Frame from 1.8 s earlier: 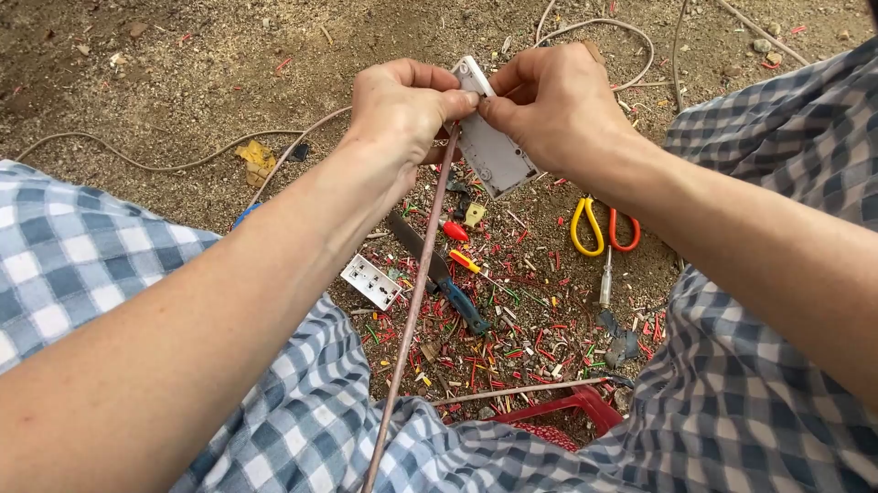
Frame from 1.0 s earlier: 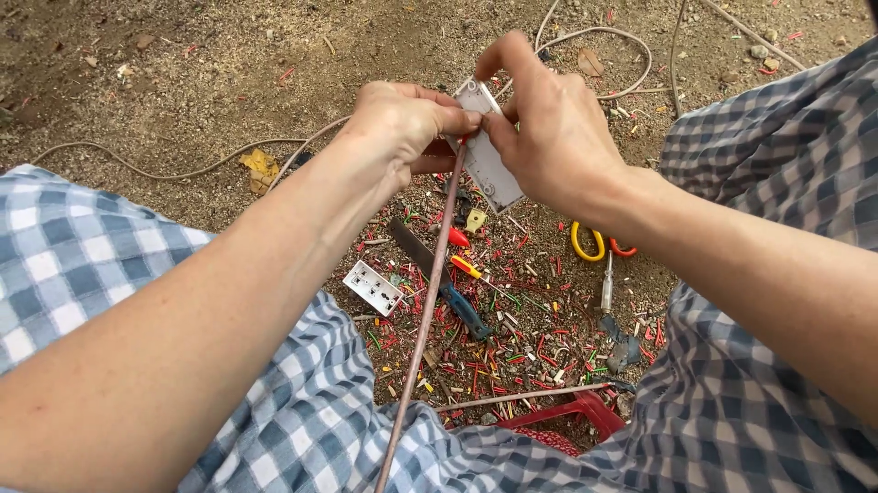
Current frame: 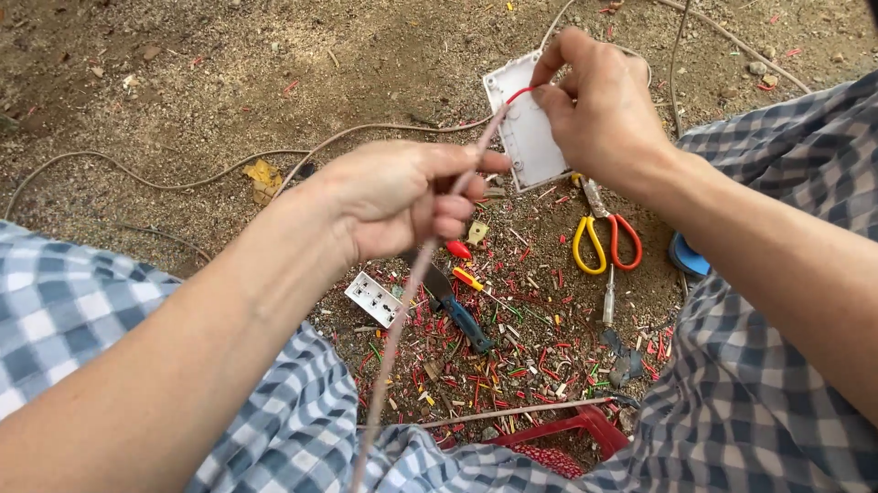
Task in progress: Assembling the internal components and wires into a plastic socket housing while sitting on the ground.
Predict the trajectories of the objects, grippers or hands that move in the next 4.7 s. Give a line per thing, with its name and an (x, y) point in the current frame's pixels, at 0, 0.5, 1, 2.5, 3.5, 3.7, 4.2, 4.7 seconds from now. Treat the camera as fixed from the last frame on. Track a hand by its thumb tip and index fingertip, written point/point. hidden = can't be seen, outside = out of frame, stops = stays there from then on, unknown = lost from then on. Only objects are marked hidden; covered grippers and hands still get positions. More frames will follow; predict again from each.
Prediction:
white plastic socket base: (530, 123) (510, 158) (517, 153) (495, 183) (481, 182) (476, 174) (465, 168) (452, 95)
pinkish-grey electrical cable: (398, 318) (319, 327) (339, 302) (371, 305) (368, 314) (367, 315) (375, 315) (344, 277)
left hand: (475, 149)/(502, 170) (466, 127)/(474, 161) (474, 122)/(487, 156) (483, 147)/(470, 148) (459, 153)/(449, 156) (456, 148)/(449, 149) (448, 132)/(457, 142) (435, 56)/(439, 37)
right hand: (550, 93)/(548, 77) (528, 134)/(521, 118) (529, 122)/(511, 113) (509, 152)/(490, 148) (493, 150)/(470, 143) (488, 139)/(464, 132) (484, 130)/(475, 123) (492, 74)/outside

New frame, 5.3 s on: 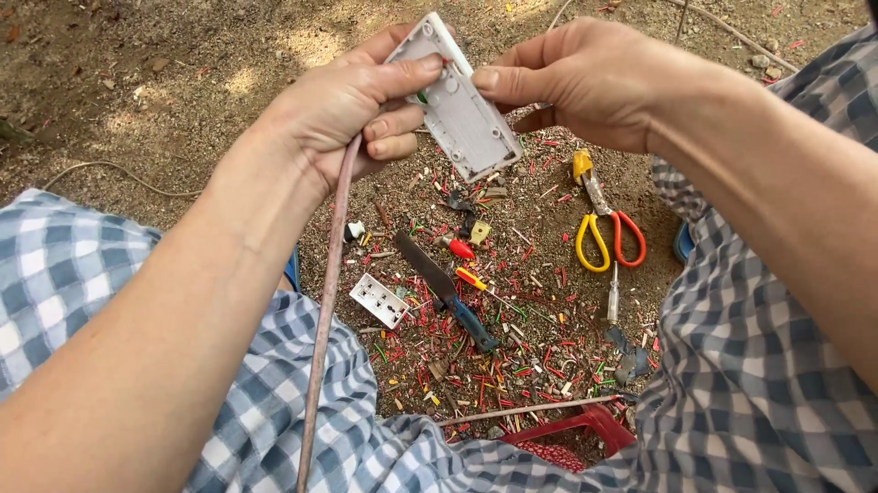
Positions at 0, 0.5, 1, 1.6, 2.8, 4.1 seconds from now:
pinkish-grey electrical cable: (333, 267) (355, 261) (365, 261) (350, 274) (352, 279) (356, 277)
left hand: (431, 60)/(438, 36) (428, 48)/(417, 89) (416, 50)/(419, 53) (423, 57)/(423, 78) (410, 63)/(418, 69) (419, 72)/(425, 64)
right hand: (484, 90)/(480, 102) (470, 66)/(437, 87) (474, 45)/(432, 76) (467, 60)/(426, 88) (444, 70)/(442, 60) (448, 74)/(446, 61)

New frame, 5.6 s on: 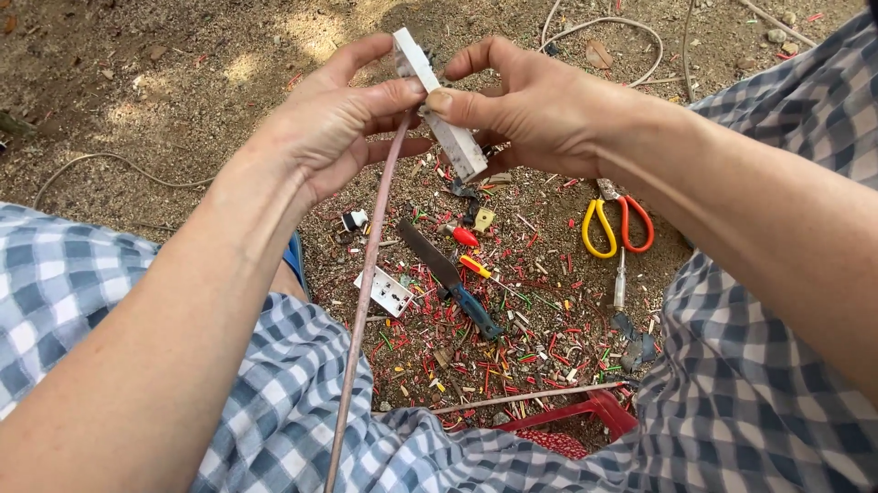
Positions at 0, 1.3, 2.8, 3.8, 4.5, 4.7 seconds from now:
white plastic socket base: (438, 107) (420, 111) (449, 106) (447, 76) (460, 67) (461, 73)
pinkish-grey electrical cable: (365, 293) (370, 297) (516, 285) (512, 276) (520, 276) (520, 278)
left hand: (416, 90)/(392, 33) (397, 88)/(395, 89) (435, 92)/(440, 45) (440, 71)/(437, 24) (417, 28)/(420, 48) (431, 46)/(435, 64)
right hand: (442, 103)/(447, 80) (364, 175)/(354, 193) (469, 107)/(474, 41) (464, 92)/(470, 51) (476, 82)/(478, 44) (474, 91)/(475, 49)

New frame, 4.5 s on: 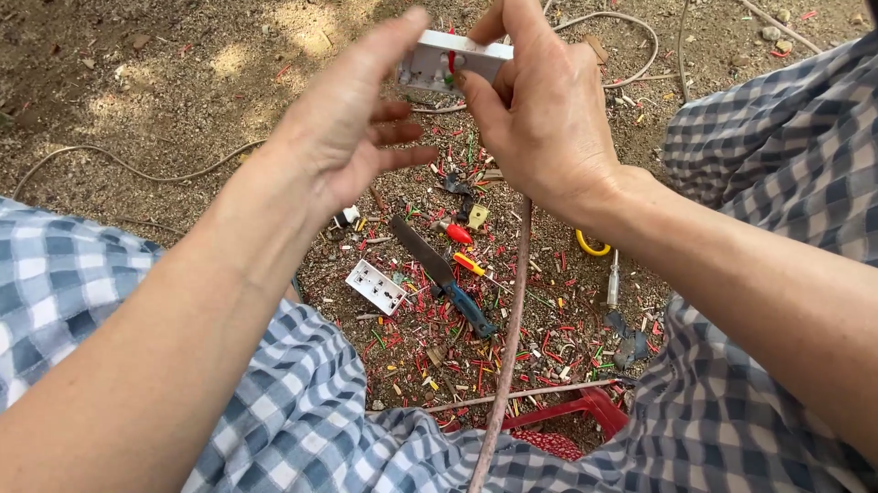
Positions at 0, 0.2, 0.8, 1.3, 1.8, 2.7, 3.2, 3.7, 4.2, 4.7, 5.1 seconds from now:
white plastic socket base: (462, 66) (463, 72) (466, 71) (478, 64) (473, 76) (494, 120) (483, 126) (485, 127) (485, 145) (482, 142) (473, 143)
pinkish-grey electrical cable: (520, 282) (520, 284) (523, 285) (518, 282) (511, 290) (483, 298) (469, 302) (463, 305) (447, 314) (433, 310) (431, 311)
left hand: (420, 25)/(420, 44) (433, 44)/(436, 62) (430, 57)/(432, 62) (413, 62)/(411, 59) (415, 69)/(418, 65) (452, 91)/(443, 91) (446, 88)/(434, 86) (456, 99)/(455, 92) (461, 113)/(460, 112) (452, 112)/(455, 111) (456, 121)/(457, 117)
right hand: (478, 81)/(481, 42) (476, 90)/(479, 47) (475, 99)/(479, 47) (470, 111)/(460, 29) (482, 94)/(485, 75) (495, 94)/(496, 83) (489, 99)/(489, 94) (489, 99)/(485, 96) (483, 117)/(484, 115) (482, 104)/(480, 101) (474, 100)/(479, 115)

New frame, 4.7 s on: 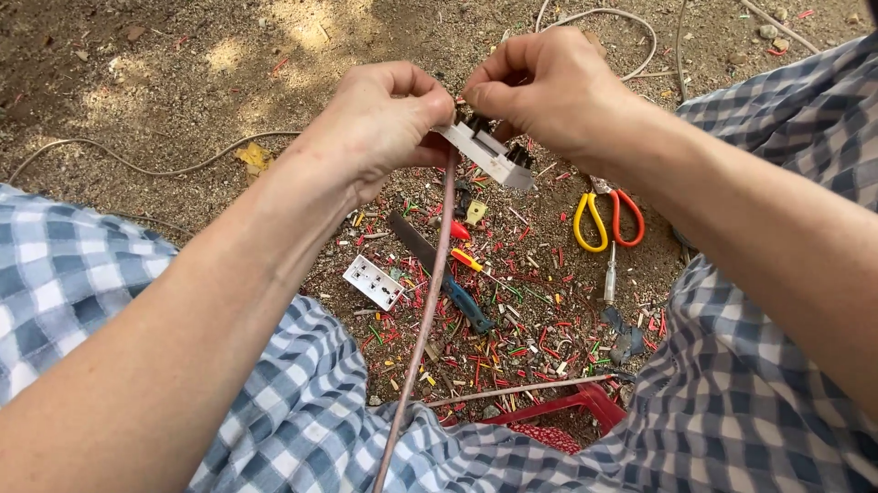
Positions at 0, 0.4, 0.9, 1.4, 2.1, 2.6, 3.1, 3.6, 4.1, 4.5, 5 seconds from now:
white plastic socket base: (477, 142) (469, 144) (477, 158) (480, 171) (479, 175) (478, 178) (471, 172) (468, 186) (488, 177) (502, 188) (500, 189)
pinkish-grey electrical cable: (429, 310) (428, 311) (432, 321) (434, 321) (434, 324) (431, 322) (421, 322) (429, 327) (441, 331) stops
left hand: (448, 113)/(451, 112) (452, 122)/(453, 118) (455, 130)/(457, 128) (452, 147)/(463, 141) (454, 141)/(460, 145) (450, 152)/(458, 155) (445, 136)/(449, 137) (441, 148)/(455, 152) (453, 150)/(457, 148) (462, 157)/(471, 155) (465, 158)/(468, 161)
right hand: (477, 105)/(476, 102) (470, 102)/(475, 116) (471, 113)/(478, 116) (469, 131)/(479, 141) (479, 129)/(482, 126) (479, 136)/(487, 140) (468, 128)/(473, 132) (466, 137)/(475, 139) (471, 136)/(490, 143) (485, 138)/(493, 138) (484, 136)/(492, 133)

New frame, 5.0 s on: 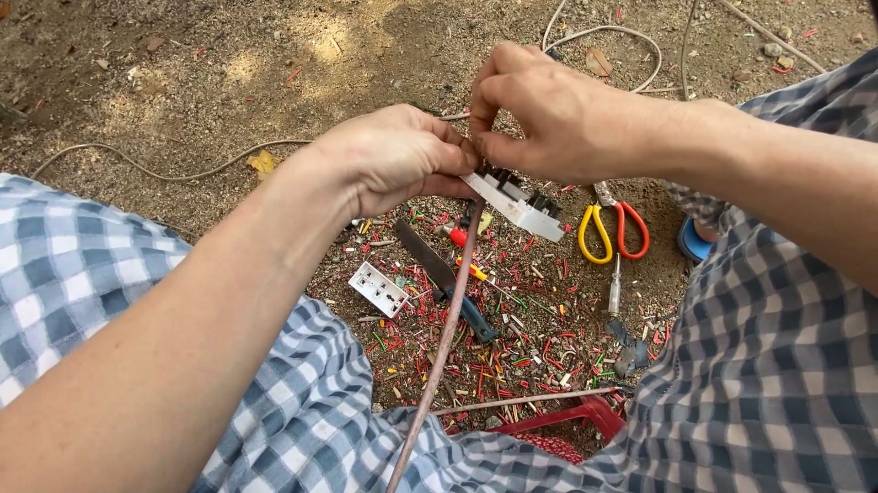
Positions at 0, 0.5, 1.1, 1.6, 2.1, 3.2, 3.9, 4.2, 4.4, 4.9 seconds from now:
white plastic socket base: (506, 196) (489, 134) (479, 107) (477, 97) (483, 98) (500, 125) (503, 127) (504, 134) (502, 143) (505, 159)
pinkish-grey electrical cable: (447, 337) (423, 311) (413, 307) (420, 302) (428, 300) (462, 307) (458, 308) (462, 312) (467, 315) (473, 325)
left hand: (472, 165)/(476, 168) (454, 100)/(459, 98) (430, 58)/(429, 64) (431, 66)/(426, 75) (428, 78)/(431, 126) (450, 99)/(448, 117) (447, 99)/(445, 92) (436, 112)/(434, 126) (447, 130)/(445, 149) (462, 140)/(444, 159)
right hand: (492, 144)/(500, 141) (491, 75)/(518, 97) (484, 64)/(453, 96) (478, 68)/(462, 76) (477, 79)/(465, 79) (474, 107)/(474, 108) (475, 109)/(478, 114) (474, 121)/(483, 122) (473, 131)/(474, 127) (461, 152)/(486, 145)

